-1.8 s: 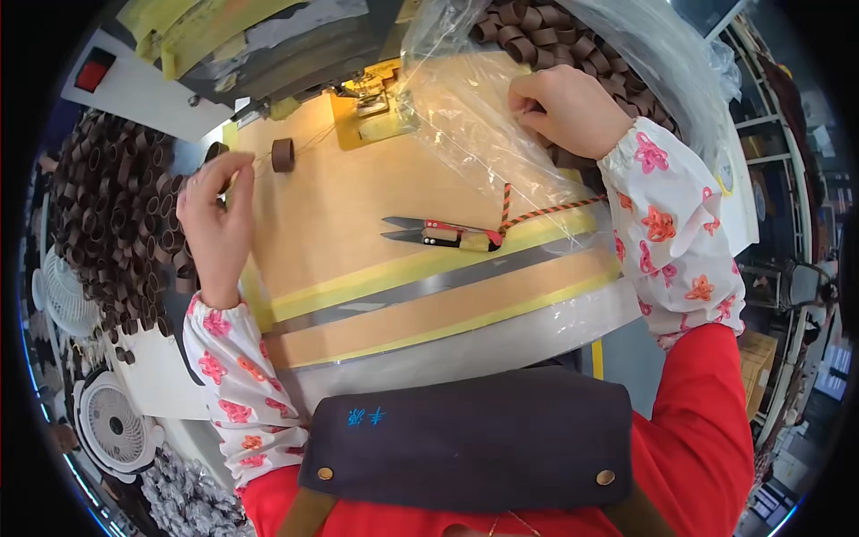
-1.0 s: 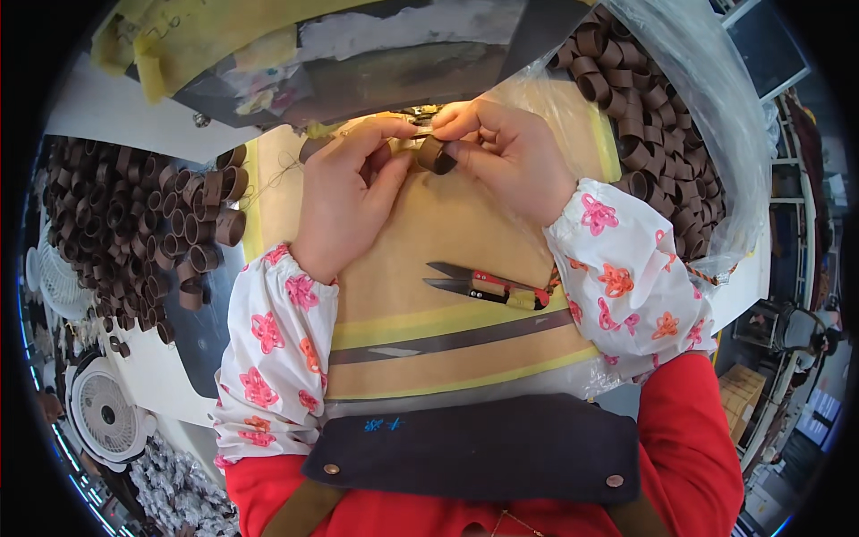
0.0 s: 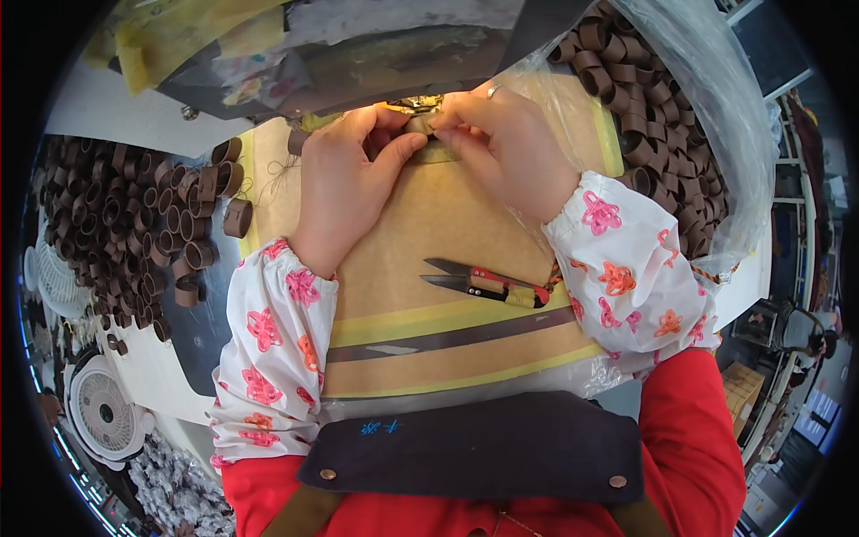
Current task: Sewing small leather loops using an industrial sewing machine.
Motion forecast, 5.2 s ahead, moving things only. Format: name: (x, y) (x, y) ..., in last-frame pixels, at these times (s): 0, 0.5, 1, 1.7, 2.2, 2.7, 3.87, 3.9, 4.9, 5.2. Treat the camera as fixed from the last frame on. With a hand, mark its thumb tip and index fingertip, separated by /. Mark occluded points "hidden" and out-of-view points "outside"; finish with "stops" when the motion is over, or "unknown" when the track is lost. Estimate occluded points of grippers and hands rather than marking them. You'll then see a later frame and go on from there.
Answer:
brown leather loop: (420, 128) (419, 120) (412, 122) (419, 118) (421, 156) (418, 147) (417, 120) (414, 121) (342, 168) (293, 148)
left hand: (418, 134)/(399, 125) (414, 123)/(395, 118) (403, 125)/(387, 123) (416, 122)/(393, 117) (415, 163)/(402, 163) (404, 153)/(398, 144) (407, 123)/(391, 119) (404, 124)/(389, 120) (319, 184)/(307, 195) (297, 163)/(296, 153)
right hand: (444, 132)/(442, 121) (439, 121)/(441, 111) (430, 123)/(441, 116) (433, 120)/(445, 110) (429, 160)/(430, 153) (441, 157)/(428, 144) (438, 123)/(447, 113) (433, 124)/(442, 115) (434, 178)/(438, 160) (602, 181)/(594, 167)

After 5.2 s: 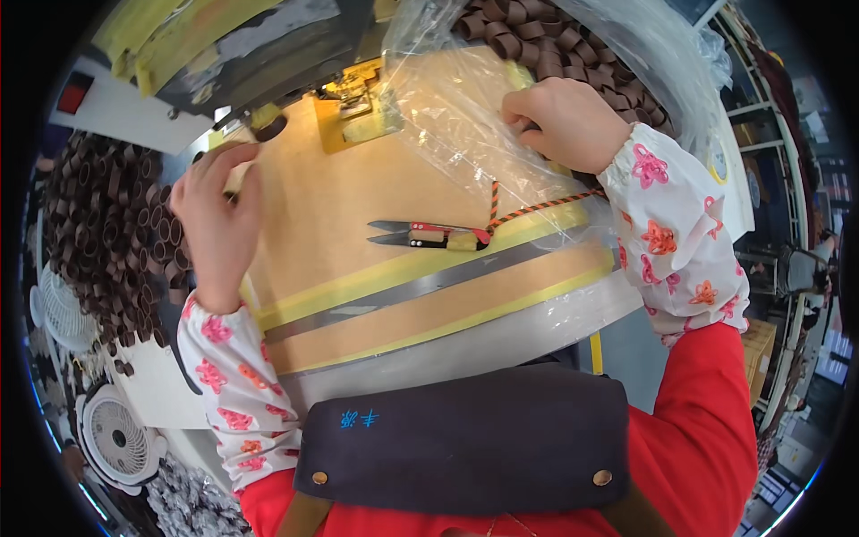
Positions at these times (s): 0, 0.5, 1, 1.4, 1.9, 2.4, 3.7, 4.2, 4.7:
brown leather loop: hidden (182, 218) (194, 197) stops
brown leather loop: hidden (366, 125) (358, 129) (355, 123) (352, 116) (353, 113) (361, 146) (356, 134) (350, 123)
left hand: (254, 167)/(253, 159) (192, 207)/(186, 194) (327, 125)/(314, 119) (353, 133)/(337, 128) (348, 122)/(335, 120) (354, 118)/(339, 119) (371, 162)/(340, 165) (353, 142)/(342, 156) (342, 143)/(332, 130)
right hand: (531, 131)/(521, 120) (371, 131)/(359, 111) (367, 130)/(368, 115) (373, 135)/(373, 121) (376, 112)/(378, 107) (367, 110)/(372, 101) (379, 145)/(383, 132) (370, 202)/(355, 200) (371, 125)/(364, 116)

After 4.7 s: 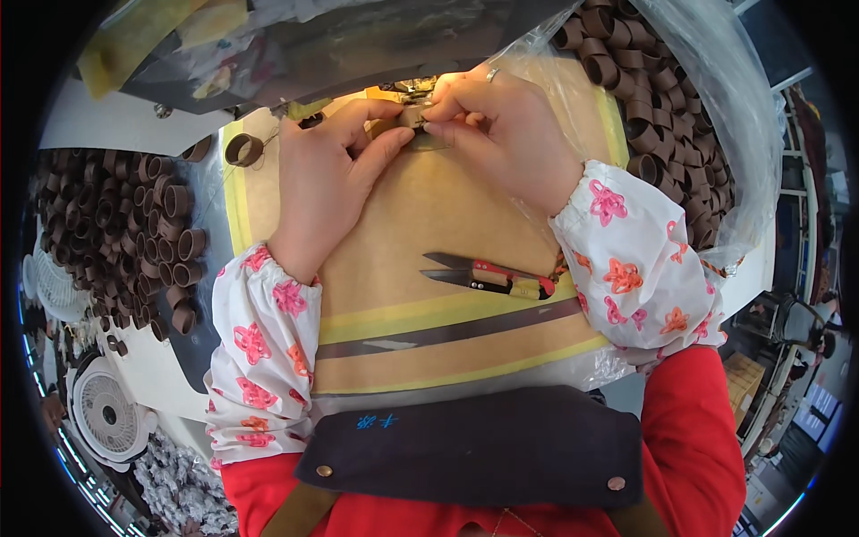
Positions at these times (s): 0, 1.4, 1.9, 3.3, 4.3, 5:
brown leather loop: (413, 118) (408, 109) (398, 106) (279, 128) stops
brown leather loop: hidden hidden hidden (428, 124) (416, 105) (407, 107)
left hand: (400, 139)/(388, 120) (400, 117)/(379, 113) (390, 112)/(364, 124) (428, 143)/(407, 128) (404, 115)/(388, 110) (393, 116)/(380, 113)
right hand: (440, 126)/(433, 114) (431, 110)/(436, 104) (418, 112)/(431, 105) (447, 124)/(449, 108) (437, 108)/(442, 101) (434, 107)/(443, 101)

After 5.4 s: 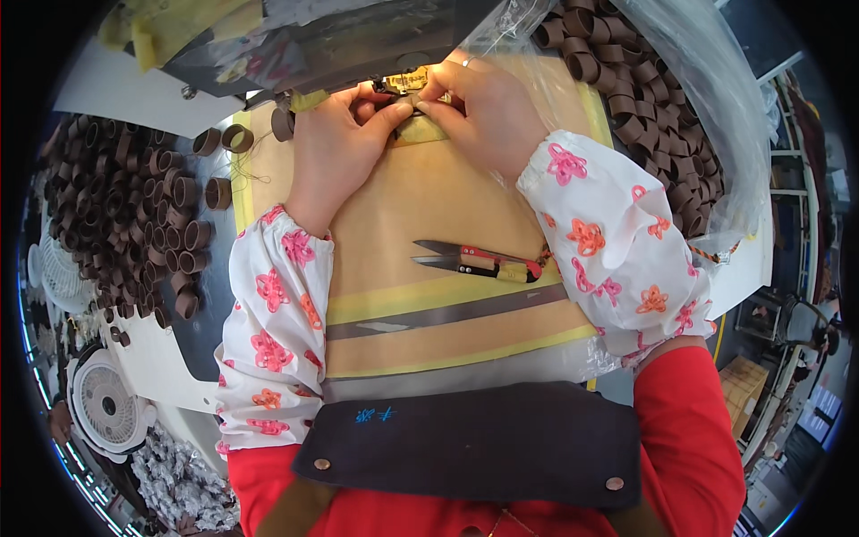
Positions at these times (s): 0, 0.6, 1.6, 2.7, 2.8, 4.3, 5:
brown leather loop: (408, 103) (411, 141) (406, 104) (398, 109) (399, 110) (290, 129) (290, 129)
brown leather loop: hidden hidden hidden hidden hidden (445, 114) (404, 157)
left hand: (402, 106)/(383, 106) (407, 148)/(399, 142) (398, 115)/(382, 111) (391, 112)/(378, 111) (392, 112)/(379, 112) (387, 124)/(376, 107) (393, 129)/(392, 131)
right hand: (426, 102)/(436, 97) (418, 138)/(411, 128) (430, 113)/(439, 105) (423, 109)/(431, 100) (425, 109)/(433, 101) (454, 123)/(454, 99) (433, 148)/(421, 128)

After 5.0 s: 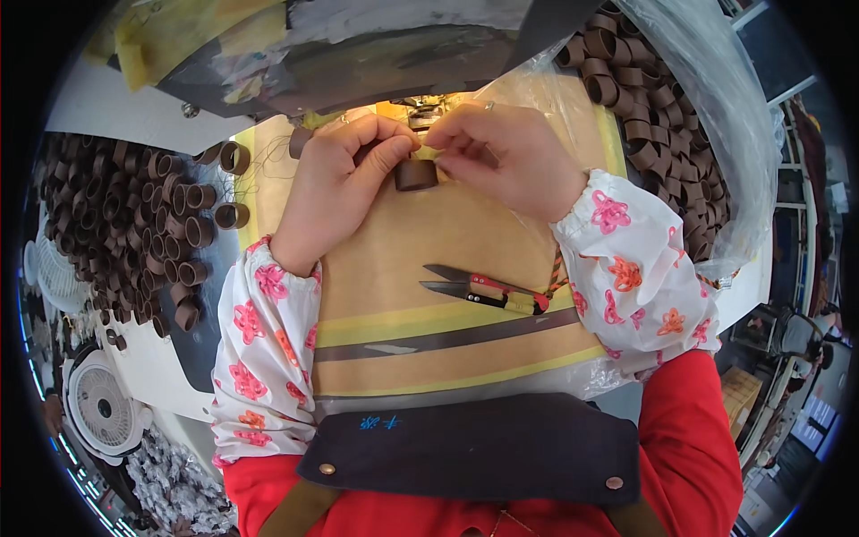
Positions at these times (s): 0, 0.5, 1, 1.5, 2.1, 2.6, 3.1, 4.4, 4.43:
brown leather loop: (416, 175) (442, 167) (423, 131) (422, 119) (421, 117) (415, 121) (421, 114) (434, 146) (432, 144)
left hand: (406, 145)/(404, 145) (419, 161)/(405, 150) (415, 147)/(399, 131) (418, 128)/(400, 120) (416, 124)/(396, 119) (411, 126)/(392, 121) (415, 125)/(395, 116) (419, 154)/(412, 128) (421, 155)/(412, 130)
right hand: (447, 166)/(436, 145) (457, 160)/(442, 134) (449, 145)/(446, 127) (442, 122)/(449, 116) (441, 120)/(452, 113) (438, 121)/(451, 115) (436, 124)/(451, 111) (447, 158)/(437, 136) (446, 158)/(437, 136)

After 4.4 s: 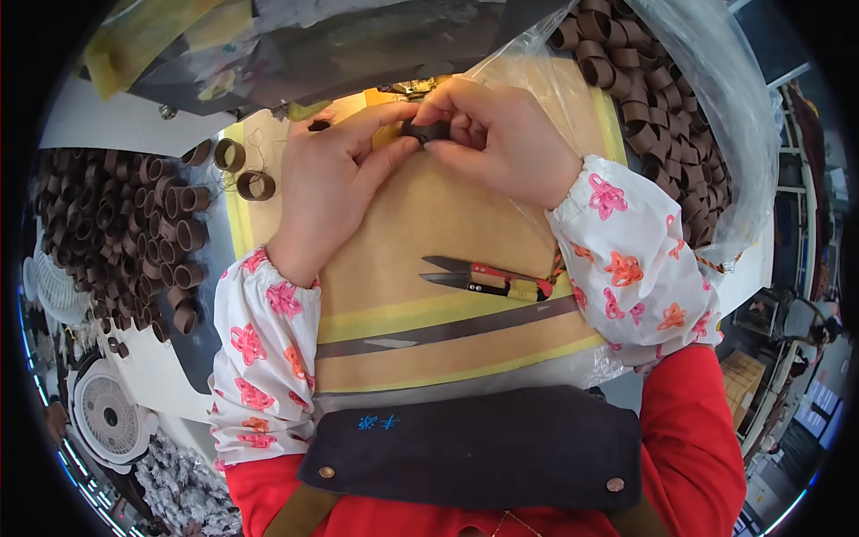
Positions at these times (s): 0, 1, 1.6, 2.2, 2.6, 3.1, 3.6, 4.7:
brown leather loop: (425, 132) (416, 107) (409, 109) (317, 161) (301, 153) (278, 142) stops
brown leather loop: hidden hidden hidden hidden hidden (429, 121) (418, 115) (415, 107)
left hand: (414, 144)/(405, 118) (408, 110)/(383, 107) (401, 113)/(376, 114) (296, 174)/(279, 196) (382, 137)/(378, 93) (413, 145)/(400, 119) (412, 128)/(392, 114) (410, 111)/(389, 106)
right hand: (440, 145)/(430, 123) (434, 106)/(443, 98) (431, 113)/(439, 107) (431, 165)/(444, 142) (642, 144)/(627, 126) (446, 141)/(439, 111) (443, 127)/(441, 119) (432, 107)/(440, 96)

